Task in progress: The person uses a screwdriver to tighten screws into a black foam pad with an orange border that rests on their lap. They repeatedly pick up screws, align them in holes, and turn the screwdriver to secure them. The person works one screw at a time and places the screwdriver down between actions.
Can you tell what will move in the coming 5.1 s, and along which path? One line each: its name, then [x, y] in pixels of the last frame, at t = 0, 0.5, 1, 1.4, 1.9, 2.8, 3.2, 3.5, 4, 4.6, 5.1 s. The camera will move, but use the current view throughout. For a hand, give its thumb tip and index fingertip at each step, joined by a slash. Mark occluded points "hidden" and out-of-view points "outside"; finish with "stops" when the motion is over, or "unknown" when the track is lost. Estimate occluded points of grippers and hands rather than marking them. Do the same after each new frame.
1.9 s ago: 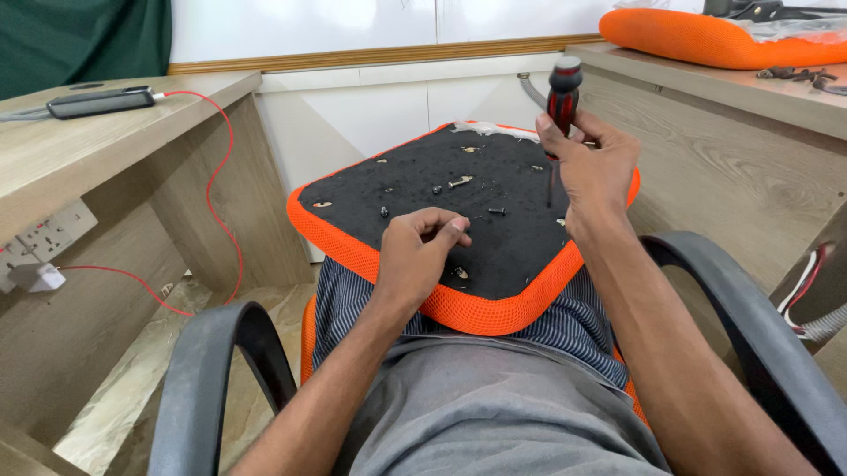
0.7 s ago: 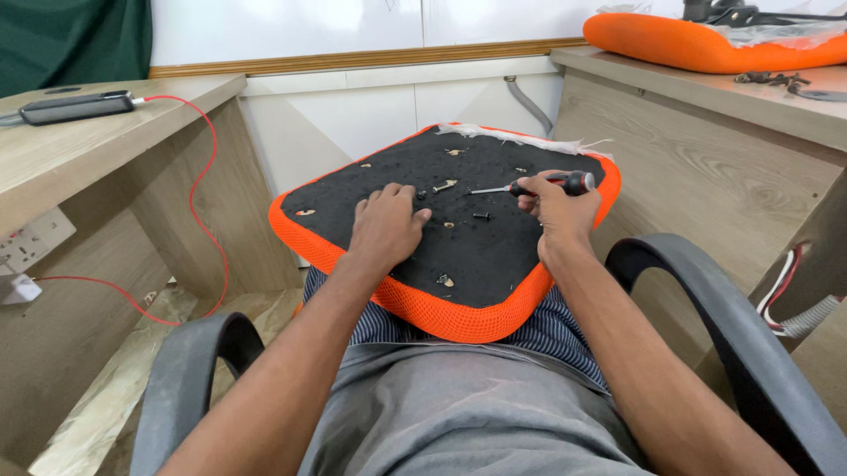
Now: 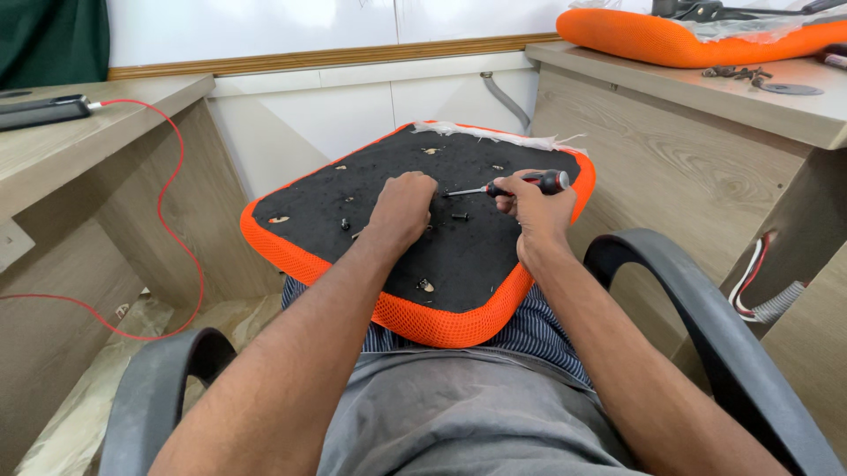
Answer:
red and black screwdriver: [516, 185] [536, 180] [508, 194] [497, 195] [497, 172] [523, 176] [520, 181] [513, 186] [513, 172] [463, 161] [405, 190]
black seat pad with orange border: [423, 225] [423, 225] [420, 226] [412, 224] [415, 208] [434, 211] [428, 217] [421, 230] stops
long silver screw: hidden hidden [294, 210] [312, 230] [279, 209] [274, 236] [271, 236] [257, 263] [269, 258] [298, 267] [299, 280]
left hand: [422, 206]/[428, 200] [379, 162]/[380, 161] [280, 196]/[277, 202] [303, 210]/[296, 221] [259, 187]/[260, 207] [255, 216]/[246, 242] [259, 215]/[249, 246] [252, 238]/[240, 282] [270, 226]/[243, 248] [295, 251]/[297, 237] [293, 259]/[306, 246]
right hand: [499, 179]/[509, 181] [518, 178]/[532, 171] [496, 201]/[509, 186] [487, 206]/[501, 187] [495, 192]/[498, 168] [529, 193]/[534, 182] [534, 201]/[539, 185] [527, 205]/[532, 189] [523, 191]/[533, 173] [463, 173]/[476, 156] [399, 180]/[408, 187]

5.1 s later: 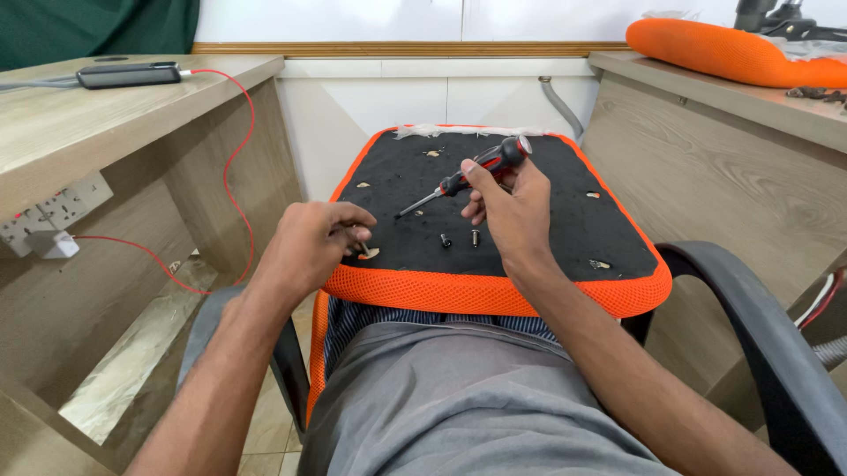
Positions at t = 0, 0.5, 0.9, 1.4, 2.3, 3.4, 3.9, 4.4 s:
left hand: [357, 228]/[370, 218] [372, 235]/[372, 210] [368, 242]/[356, 216] [359, 241]/[358, 227] [368, 236]/[361, 233] [372, 235]/[358, 237] [369, 234]/[371, 227] [372, 234]/[364, 232]

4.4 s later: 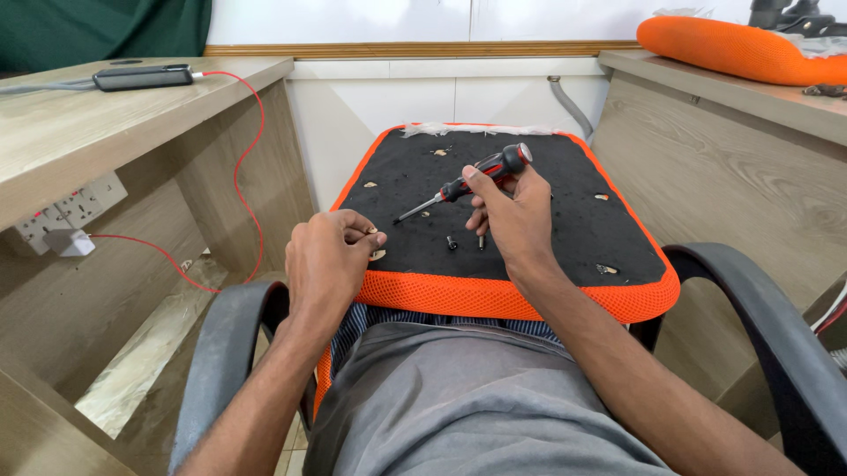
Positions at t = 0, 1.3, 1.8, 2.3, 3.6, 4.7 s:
red and black screwdriver: [471, 178] [428, 136] [386, 123] [381, 127] [366, 125] [372, 127]
left hand: [380, 236]/[372, 233] [381, 235]/[364, 223] [380, 215]/[368, 211] [370, 214]/[372, 210] [372, 204]/[371, 203] [380, 209]/[371, 210]
right hand: [470, 170]/[472, 174] [413, 115]/[427, 133] [350, 104]/[391, 115] [362, 148]/[354, 129] [361, 173]/[361, 160] [366, 183]/[368, 177]

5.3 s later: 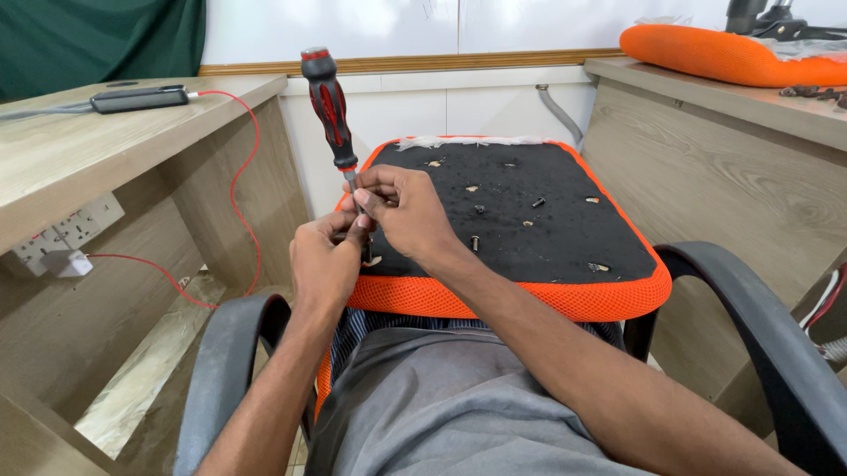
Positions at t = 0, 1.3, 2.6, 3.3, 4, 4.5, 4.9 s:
red and black screwdriver: [340, 143] [357, 142] [355, 145] [350, 146] [353, 146] [347, 146] [358, 146]
right hand: [358, 191]/[349, 188] [358, 192]/[349, 188] [355, 197]/[364, 190] [360, 195]/[349, 182] [352, 198]/[346, 195] [355, 196]/[348, 189] [354, 200]/[365, 193]

